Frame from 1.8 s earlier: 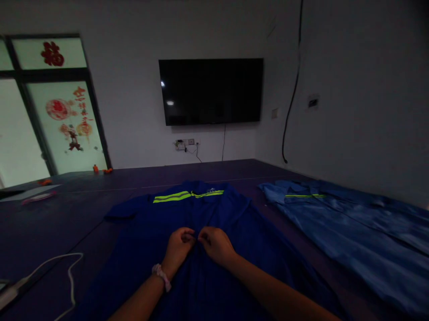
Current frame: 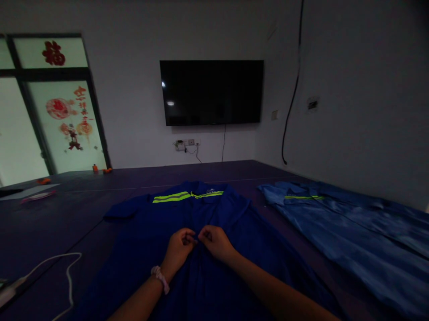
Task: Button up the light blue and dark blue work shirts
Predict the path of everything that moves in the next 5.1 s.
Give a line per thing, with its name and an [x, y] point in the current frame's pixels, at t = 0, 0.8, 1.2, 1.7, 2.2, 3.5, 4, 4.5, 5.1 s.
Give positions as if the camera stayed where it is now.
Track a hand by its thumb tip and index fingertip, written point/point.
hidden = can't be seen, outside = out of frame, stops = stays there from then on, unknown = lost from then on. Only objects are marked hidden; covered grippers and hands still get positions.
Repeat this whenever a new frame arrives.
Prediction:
dark blue work shirt with neon stripes: [197, 250] [198, 256] [199, 263] [199, 259] stops
left hand: [195, 242]/[196, 236] [201, 244]/[194, 256] [206, 266]/[188, 285] [191, 296]/[190, 296] [202, 294]/[199, 289] [197, 305]/[194, 296] [200, 288]/[195, 286] [199, 285]/[195, 282] [197, 282]/[195, 283]
right hand: [200, 236]/[198, 240] [200, 239]/[201, 245] [202, 256]/[207, 273] [195, 289]/[206, 299] [195, 289]/[212, 304] [210, 279]/[209, 285] [209, 280]/[205, 287] [199, 287]/[202, 288] [206, 280]/[202, 283]

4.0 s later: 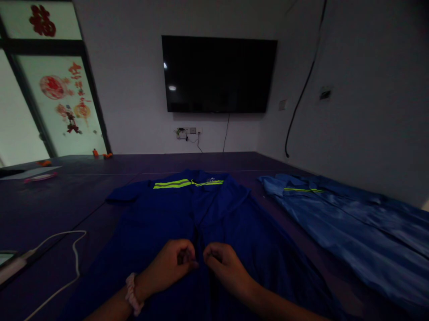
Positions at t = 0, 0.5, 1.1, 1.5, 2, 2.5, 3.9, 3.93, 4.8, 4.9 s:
left hand: [198, 266]/[193, 264] [198, 264]/[194, 261] [196, 261]/[193, 261] [190, 263]/[194, 262] [190, 267]/[193, 265] [190, 266]/[193, 265] [187, 272]/[201, 261] [187, 272]/[201, 261] [182, 270]/[192, 271] [181, 269]/[191, 272]
right hand: [206, 260]/[203, 266] [197, 265]/[200, 267] [204, 260]/[200, 262] [201, 264]/[198, 263] [202, 260]/[199, 264] [203, 264]/[199, 265] [203, 268]/[199, 267] stops

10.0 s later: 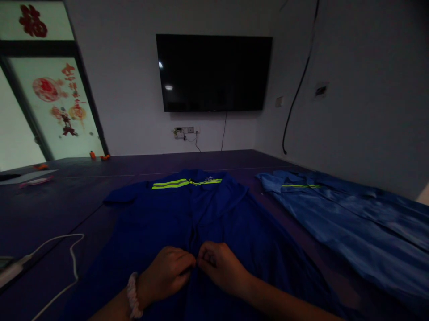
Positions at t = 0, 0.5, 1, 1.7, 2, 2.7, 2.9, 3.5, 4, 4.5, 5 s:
left hand: [184, 267]/[191, 274] [184, 265]/[193, 271] [183, 267]/[193, 271] [184, 270]/[195, 274] [182, 267]/[196, 268] [190, 265]/[193, 273] [197, 271]/[190, 279] unknown
right hand: [201, 264]/[198, 265] [201, 258]/[200, 262] [203, 259]/[201, 262] [199, 258]/[199, 263] [201, 257]/[198, 262] [202, 261]/[192, 268] [204, 265]/[191, 266] [197, 316]/[206, 312] [207, 320]/[217, 317] [210, 295]/[207, 292] [217, 253]/[202, 248]

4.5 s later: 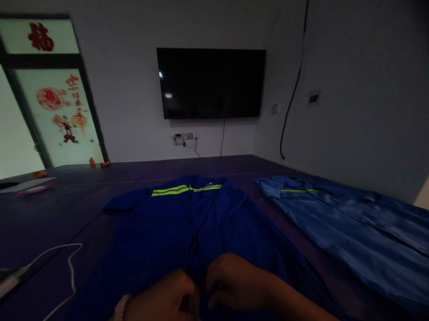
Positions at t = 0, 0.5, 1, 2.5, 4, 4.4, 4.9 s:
left hand: [200, 311]/[197, 308] [203, 275]/[195, 278] [201, 265]/[195, 275] [196, 264]/[195, 265] [191, 264]/[196, 271] stops
right hand: [211, 306]/[209, 304] [219, 261]/[203, 257] [209, 267]/[201, 260] [210, 268]/[195, 271] [207, 264]/[198, 266] stops

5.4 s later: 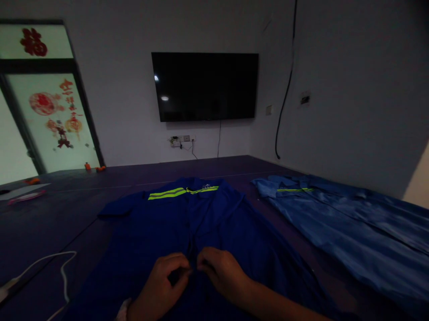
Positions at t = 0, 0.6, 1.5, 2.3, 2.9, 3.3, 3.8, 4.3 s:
left hand: [187, 271]/[191, 277] [188, 276]/[198, 270] [190, 281]/[195, 282] [188, 284]/[196, 282] [184, 281]/[194, 285] [182, 278]/[194, 282] stops

